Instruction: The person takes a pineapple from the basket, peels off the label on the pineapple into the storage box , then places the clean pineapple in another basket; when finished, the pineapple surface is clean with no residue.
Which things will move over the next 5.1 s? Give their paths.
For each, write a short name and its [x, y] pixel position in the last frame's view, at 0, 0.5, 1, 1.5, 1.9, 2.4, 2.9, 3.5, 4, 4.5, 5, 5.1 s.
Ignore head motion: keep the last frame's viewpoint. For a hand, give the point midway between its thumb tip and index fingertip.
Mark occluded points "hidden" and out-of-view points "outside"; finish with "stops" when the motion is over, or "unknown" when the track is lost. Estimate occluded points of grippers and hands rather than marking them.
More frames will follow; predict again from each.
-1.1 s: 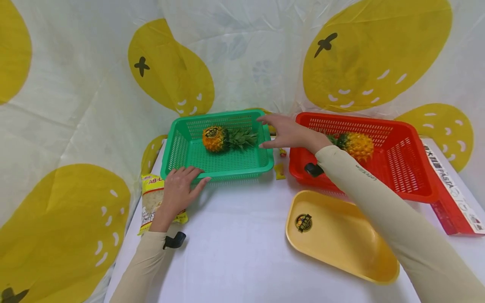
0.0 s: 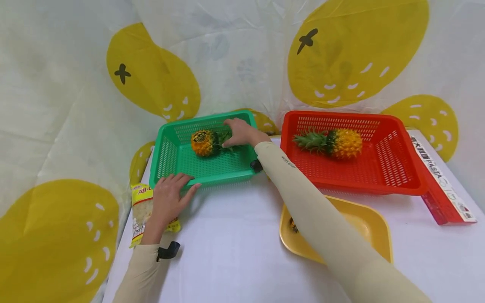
round black and gold label: [199, 136] [199, 136] [199, 136] [199, 136] [199, 134] [196, 136] [196, 136] [193, 131] [194, 127] [198, 127] [201, 132] [202, 136]
right hand: [226, 134] [226, 135] [227, 140] [226, 141] [227, 140] [227, 139] [229, 139] [228, 135] [230, 133] [236, 134] [243, 138] [244, 140]

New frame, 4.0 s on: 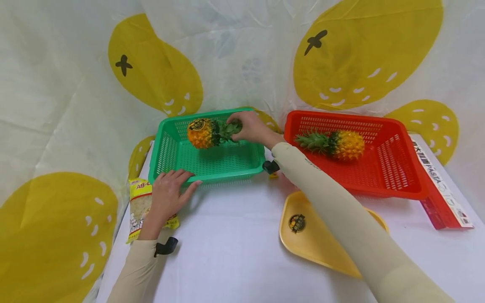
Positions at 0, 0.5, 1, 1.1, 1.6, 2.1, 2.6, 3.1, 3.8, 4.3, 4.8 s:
small orange pineapple: [211, 132] [217, 133] [222, 139] [223, 142] [224, 165] [228, 189] [232, 203] [234, 207] stops
round black and gold label: [197, 125] [202, 124] [206, 130] [207, 134] [206, 160] [209, 183] [214, 198] [216, 203] [220, 204] stops
right hand: [233, 131] [240, 132] [247, 137] [248, 140] [251, 162] [255, 185] [257, 199] [258, 203] [259, 205] stops

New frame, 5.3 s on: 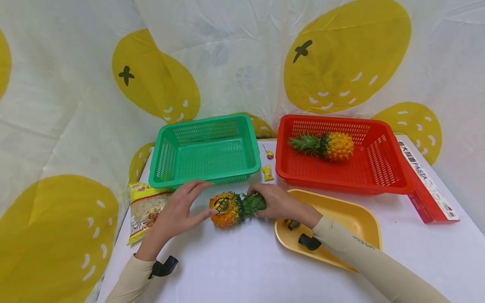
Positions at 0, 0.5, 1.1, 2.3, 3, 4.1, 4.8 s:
round black and gold label: [221, 205] [221, 205] [221, 205] [222, 205] [222, 201] [270, 203] [294, 218]
left hand: [218, 198] [227, 204] [234, 208] stops
right hand: [256, 207] [256, 207] [256, 205] [232, 201] [234, 200] [282, 200] [307, 214]

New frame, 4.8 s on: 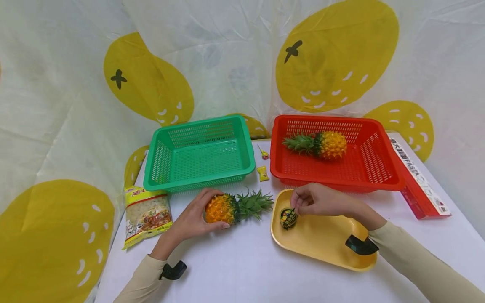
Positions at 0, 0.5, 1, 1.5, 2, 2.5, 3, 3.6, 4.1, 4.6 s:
round black and gold label: [289, 217] [295, 229] [297, 234] stops
left hand: [230, 210] [231, 211] [231, 210] [230, 210] [230, 210] [230, 210] [230, 211] [230, 211] [229, 209] [215, 195]
right hand: [301, 213] [307, 222] [307, 226] [305, 222] [268, 206] [243, 204] [233, 206] [234, 210] stops

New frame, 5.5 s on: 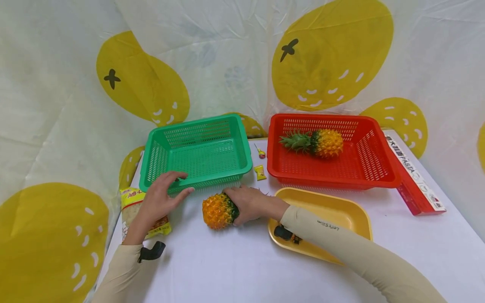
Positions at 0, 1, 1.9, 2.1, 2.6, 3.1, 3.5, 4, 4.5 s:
small orange pineapple: [223, 210] [222, 211] [225, 198] [231, 188] [254, 162] [279, 142] [289, 140] [297, 150] [294, 156]
right hand: [232, 211] [231, 211] [234, 198] [241, 188] [262, 162] [289, 145] [299, 141] [306, 151] [304, 157]

